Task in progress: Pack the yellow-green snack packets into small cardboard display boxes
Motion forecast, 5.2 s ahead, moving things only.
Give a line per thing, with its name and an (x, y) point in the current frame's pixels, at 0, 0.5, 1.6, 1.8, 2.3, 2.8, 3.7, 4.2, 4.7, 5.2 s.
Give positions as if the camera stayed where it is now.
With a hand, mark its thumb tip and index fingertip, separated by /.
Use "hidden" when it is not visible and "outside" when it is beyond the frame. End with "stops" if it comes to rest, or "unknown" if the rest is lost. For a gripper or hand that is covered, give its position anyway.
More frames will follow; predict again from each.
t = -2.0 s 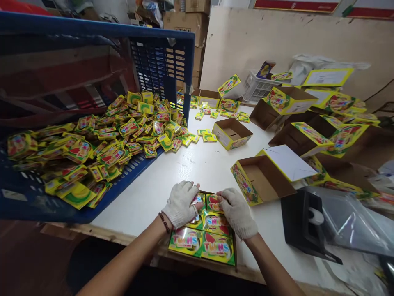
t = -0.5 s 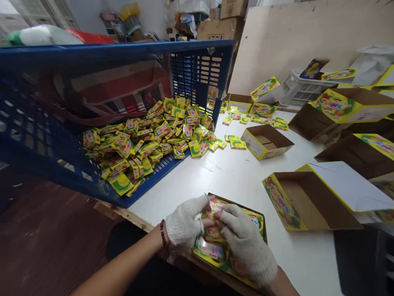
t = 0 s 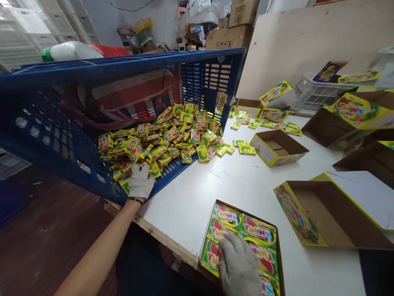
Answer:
display box filled with snack packets: (241, 249) (240, 249) (240, 256) (240, 254) (240, 248) (238, 251) (246, 257) (245, 247) (238, 249) (238, 247)
yellow-green snack packet: hidden (160, 171) (222, 225) (222, 222) (224, 213) hidden hidden hidden hidden hidden
yellow-green snack packet: (133, 186) (133, 186) (133, 186) (147, 190) (185, 202) (227, 211) (266, 233) hidden hidden hidden
yellow-green snack packet: hidden (155, 178) (155, 178) (155, 178) (155, 178) (153, 171) (243, 224) hidden hidden hidden
yellow-green snack packet: hidden hidden hidden hidden hidden hidden (155, 171) (155, 171) (155, 171) (221, 233)
left hand: (150, 176)/(149, 170) (165, 179)/(169, 174) (207, 208)/(207, 190) (170, 209)/(165, 197) (177, 195)/(177, 187) (170, 185)/(164, 171) (252, 246)/(243, 194) (232, 249)/(234, 224) unknown
right hand: (224, 249)/(218, 244) (220, 246)/(217, 242) (227, 221)/(220, 205) (223, 221)/(221, 216) (222, 218)/(221, 201) (231, 205)/(227, 205) (263, 221)/(245, 217) (259, 261)/(252, 263) (241, 269)/(235, 238) (242, 251)/(234, 230)

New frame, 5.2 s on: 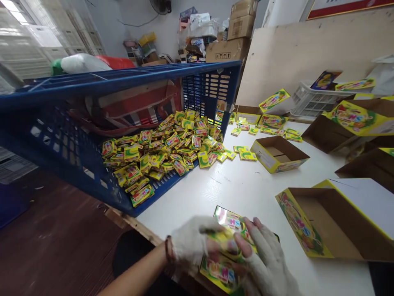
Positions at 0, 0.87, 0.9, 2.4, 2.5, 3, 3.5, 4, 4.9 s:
display box filled with snack packets: (239, 253) (239, 253) (239, 253) (244, 255) (244, 256) (242, 252) (237, 255) (244, 259) (243, 254)
yellow-green snack packet: (223, 241) (266, 253) (268, 251) (265, 256) (259, 257) (258, 256) hidden hidden hidden
yellow-green snack packet: hidden (201, 180) (201, 180) (201, 180) (201, 180) (201, 180) (201, 180) (256, 201) (256, 232)
left hand: (222, 233)/(224, 230) (185, 186)/(184, 182) (187, 186)/(186, 182) (228, 245)/(236, 244) (229, 246)/(233, 246) (220, 234)/(229, 214) (212, 198)/(213, 193) (245, 208)/(239, 182) (234, 218)/(237, 211)
right hand: (245, 261)/(236, 238) (271, 237)/(270, 246) (274, 235)/(272, 244) (273, 237)/(270, 247) (261, 236)/(259, 246) (263, 247)/(259, 227) (236, 251)/(241, 222) (270, 215)/(267, 198) (249, 229)/(248, 216)

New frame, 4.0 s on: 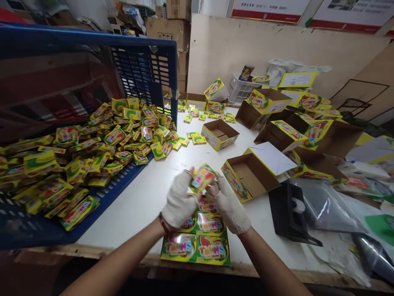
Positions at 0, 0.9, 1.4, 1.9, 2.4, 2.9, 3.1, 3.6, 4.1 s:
display box filled with snack packets: (196, 232) (196, 227) (197, 224) (197, 224) (197, 224) (196, 228) stops
clear plastic lid: hidden hidden hidden (333, 195) (337, 204) (197, 201) (198, 221) (197, 227) (198, 228)
yellow-green snack packet: (203, 179) (207, 204) hidden hidden hidden hidden hidden hidden hidden
left hand: (194, 189)/(187, 167) (188, 201)/(191, 193) (195, 248)/(201, 213) unknown
right hand: (212, 187)/(210, 174) (201, 204)/(201, 194) (197, 220)/(199, 197) (312, 210)/(321, 189) (360, 209)/(345, 200) (229, 208)/(218, 200) (231, 226)/(218, 215) (225, 230)/(227, 217) (231, 249)/(230, 234)

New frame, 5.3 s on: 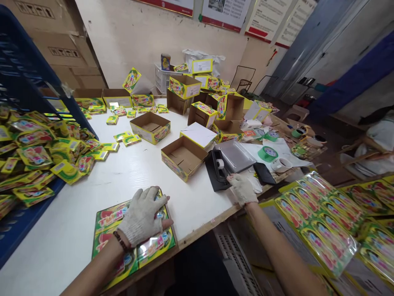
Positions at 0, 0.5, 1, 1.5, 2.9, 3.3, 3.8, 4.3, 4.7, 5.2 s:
display box filled with snack packets: (134, 238) (133, 240) (137, 235) (136, 236) (151, 205) (150, 206) (148, 200) (139, 199) stops
clear plastic lid: (134, 237) (133, 239) (136, 233) (135, 234) (149, 205) (147, 205) (146, 199) (137, 198) stops
strip of clear tape: (227, 175) (232, 198) (169, 209) (176, 221) hidden hidden hidden hidden hidden hidden
strip of clear tape: hidden hidden hidden hidden (203, 228) (154, 239) (162, 219) hidden hidden hidden
strip of clear tape: hidden hidden hidden hidden hidden hidden hidden hidden (226, 177) (228, 197)
left hand: (171, 219)/(168, 199) (171, 219)/(168, 198) (173, 221)/(170, 199) (158, 234)/(173, 221) (135, 250)/(148, 242) (138, 254)/(150, 236) (156, 233)/(159, 232) (117, 230)/(129, 220) (129, 242)/(138, 228) (129, 238)/(137, 231)
right hand: (228, 177)/(229, 181) (233, 198)/(234, 206) (173, 217)/(174, 216) (180, 221)/(184, 220) (201, 222)/(206, 231) (152, 238)/(157, 247) (165, 203)/(168, 210) (223, 176)/(225, 171) (227, 180)/(226, 182) (228, 194)/(229, 198)

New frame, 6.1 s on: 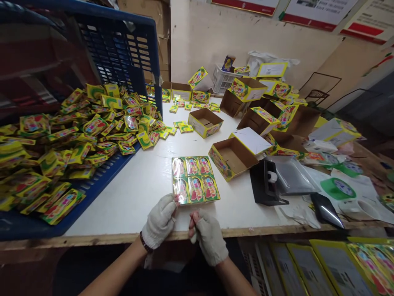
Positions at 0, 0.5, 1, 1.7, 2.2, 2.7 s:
left hand: (173, 208)/(182, 201) (190, 202)/(186, 205) (173, 164)/(176, 162) (172, 200)/(183, 195) (181, 201)/(190, 198) (179, 202)/(186, 203)
right hand: (193, 210)/(191, 219) (195, 206)/(192, 215) (214, 179)/(217, 174) (257, 193)/(254, 185) unknown

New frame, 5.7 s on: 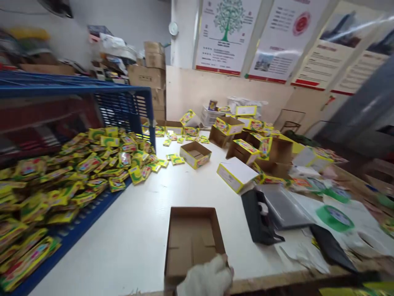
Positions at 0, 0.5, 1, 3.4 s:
bunch of yellow-green snack packets: (151, 167) (151, 167) (145, 182) (134, 220)
left hand: (220, 285)/(228, 274) (140, 214)/(144, 213) (147, 224)/(150, 222) (119, 273)/(99, 256)

